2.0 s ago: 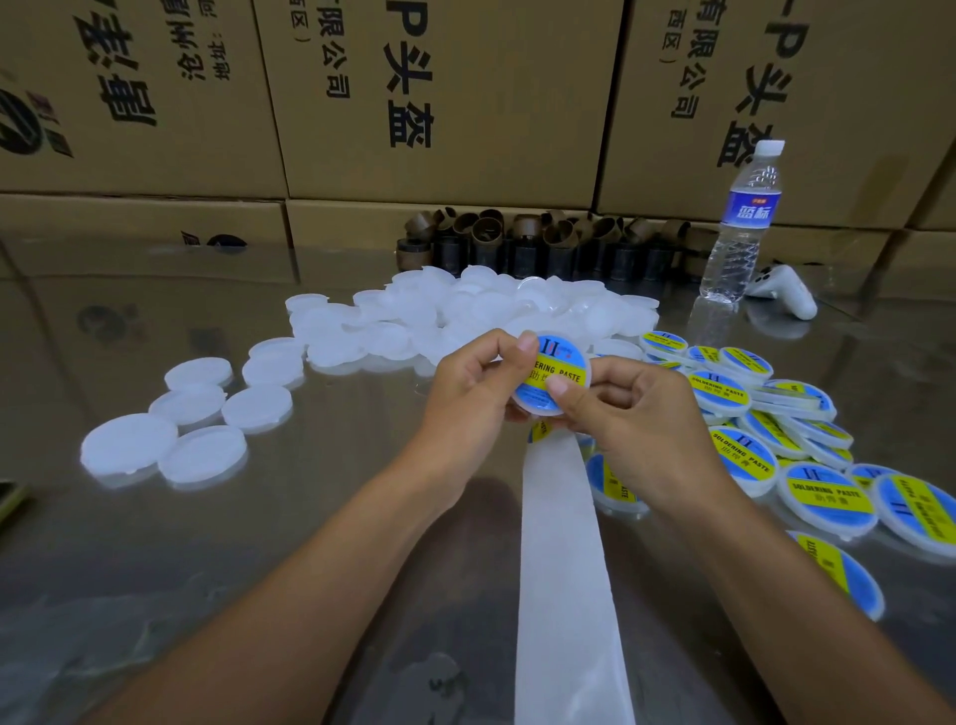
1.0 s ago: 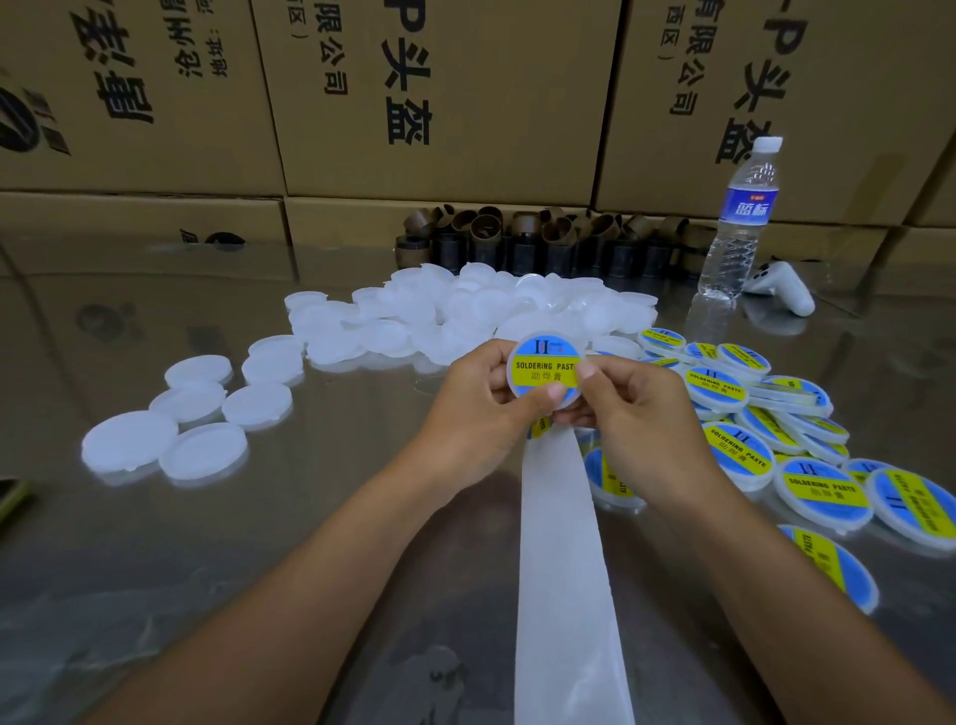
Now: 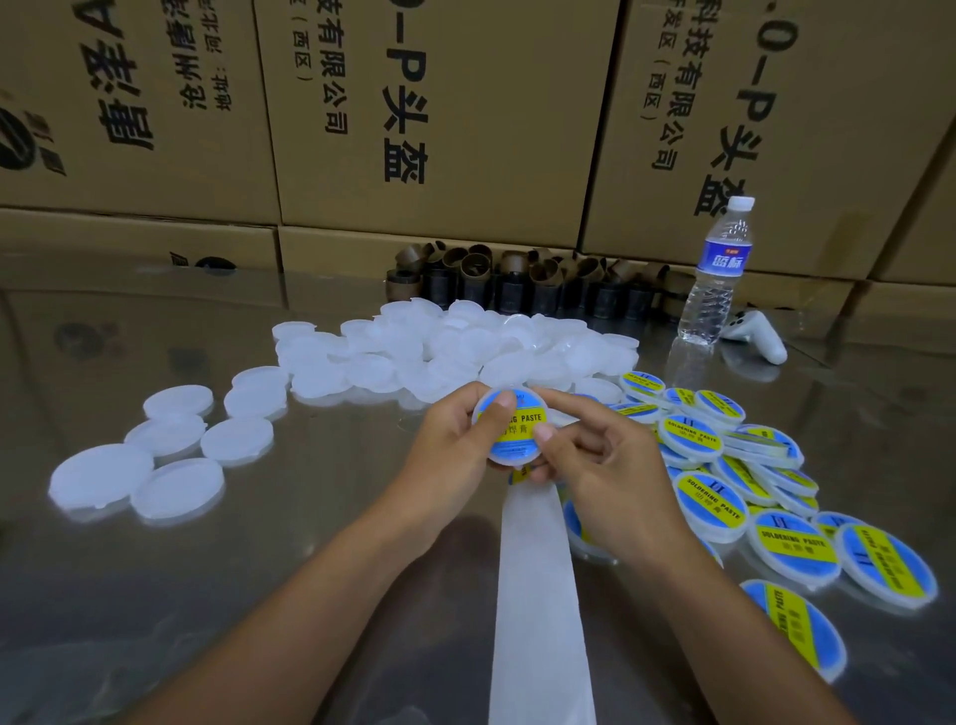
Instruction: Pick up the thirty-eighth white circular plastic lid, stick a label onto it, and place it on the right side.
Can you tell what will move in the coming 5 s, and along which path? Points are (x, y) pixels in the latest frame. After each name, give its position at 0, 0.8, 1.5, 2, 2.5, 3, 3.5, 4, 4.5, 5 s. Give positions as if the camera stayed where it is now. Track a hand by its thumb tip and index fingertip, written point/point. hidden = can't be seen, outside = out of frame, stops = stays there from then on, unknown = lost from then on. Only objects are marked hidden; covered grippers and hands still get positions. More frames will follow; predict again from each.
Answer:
round plastic lid with blue-yellow label: (511, 426) (611, 410) (661, 432) (624, 409) (624, 409) hidden hidden hidden hidden hidden
white circular plastic lid: hidden hidden hidden hidden hidden (554, 378) (519, 445) (471, 418) (485, 472) (492, 440)
round blue-yellow sticker label: hidden (525, 458) (525, 458) (525, 458) (525, 458) (525, 458) (525, 458) (525, 458) (541, 419) (541, 426)
label roll with white backing strip: (538, 590) (538, 590) (538, 590) (538, 590) (538, 590) (538, 590) (538, 590) (539, 587) (533, 570) (520, 563)
left hand: (509, 388)/(514, 421) (508, 405)/(516, 417) (451, 409)/(462, 403) (478, 388)/(472, 379) (473, 378)/(472, 394) (514, 380)/(532, 374) (522, 410)/(554, 415) (466, 389)/(491, 368) (506, 401)/(531, 432) (535, 413)/(541, 412)
right hand: (531, 424)/(523, 389) (638, 388)/(622, 389) (668, 425)/(679, 416) (639, 412)/(645, 381) (632, 413)/(632, 375) (556, 394)/(553, 384) (523, 419)/(527, 389) (528, 439)/(540, 414) (549, 418)/(565, 395) (549, 407)/(552, 379)

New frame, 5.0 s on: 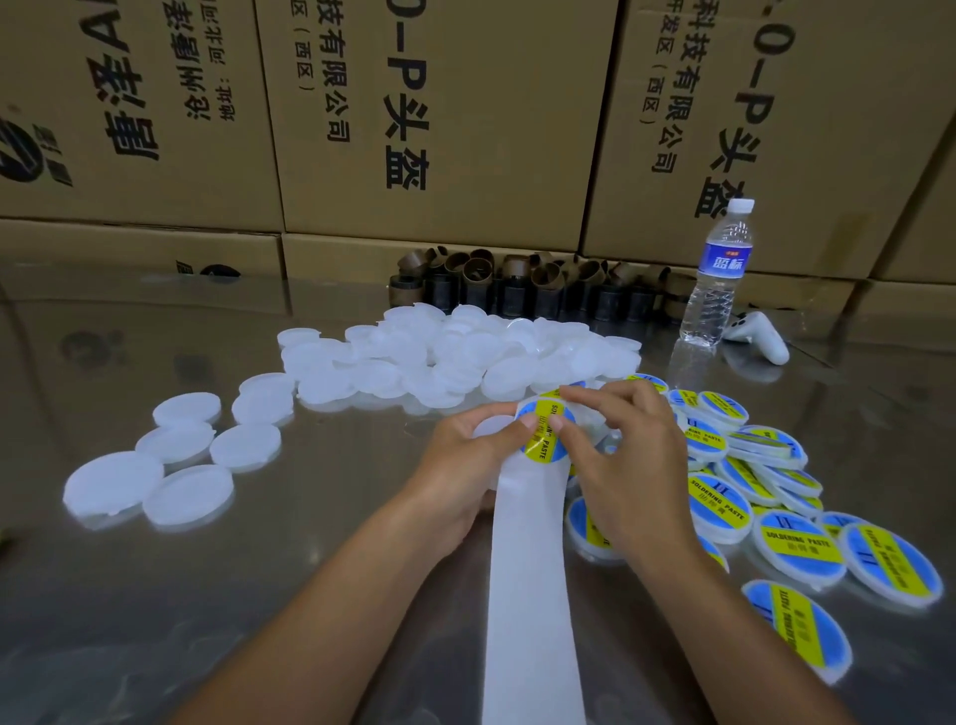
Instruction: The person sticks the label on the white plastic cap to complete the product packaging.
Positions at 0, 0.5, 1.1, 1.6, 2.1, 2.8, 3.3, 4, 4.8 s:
white circular plastic lid: (497, 444) (497, 445) (493, 459) (463, 433) (519, 434) (531, 443) (536, 444) (550, 439) (531, 427)
round blue-yellow sticker label: (545, 429) (545, 431) (554, 395) (567, 376) (556, 421) (536, 448) (539, 448) (549, 440) (530, 427)
label roll with white backing strip: (527, 565) (530, 571) (529, 572) (526, 590) stops
left hand: (539, 417)/(545, 415) (534, 418)/(545, 415) (518, 409)/(539, 413) (451, 376)/(466, 396) (470, 353)/(556, 396) (486, 357)/(572, 413) (496, 355)/(586, 413) (551, 468)/(586, 413) (520, 379)/(556, 383)
right hand: (553, 410)/(556, 382) (554, 414)/(554, 391) (540, 409)/(543, 445) (567, 396)/(580, 375) (557, 402)/(541, 395) (530, 429)/(510, 430) (534, 428)/(505, 416) (539, 421)/(597, 327) (548, 403)/(551, 409)

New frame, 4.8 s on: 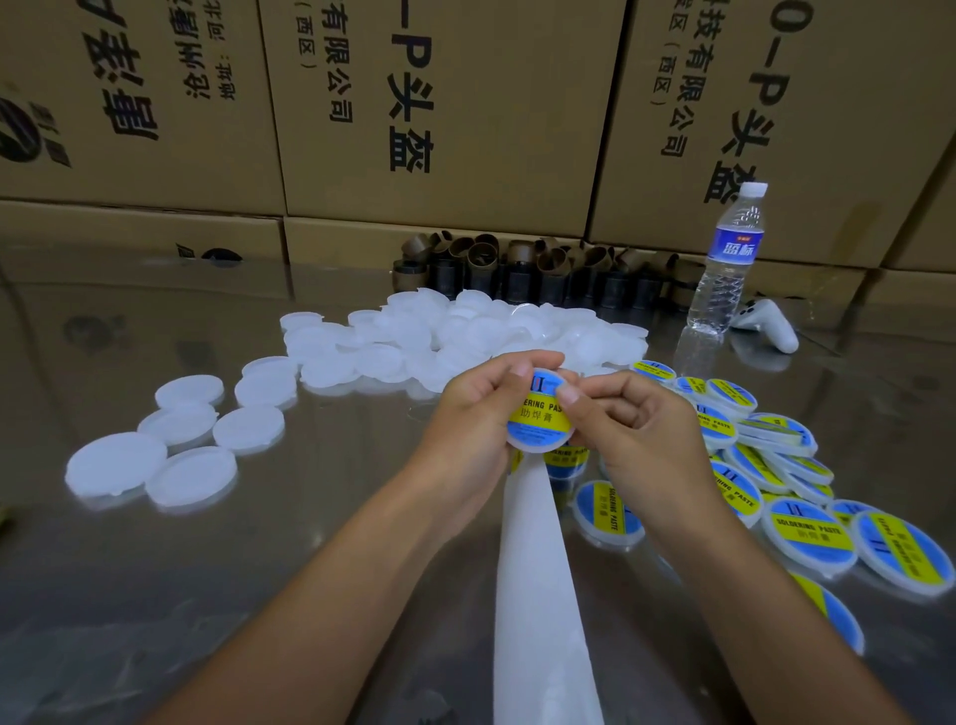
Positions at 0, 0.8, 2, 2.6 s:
white circular plastic lid: (538, 411) (557, 406) (566, 381) (635, 408)
round blue-yellow sticker label: (538, 411) (557, 406) (566, 379) (635, 404)
left hand: (528, 362)/(566, 366) (557, 399)/(564, 400) (520, 366)/(536, 368) (488, 380)/(507, 370)
right hand: (557, 386)/(560, 392) (581, 375)/(567, 398) (596, 379)/(589, 380) (673, 396)/(686, 398)

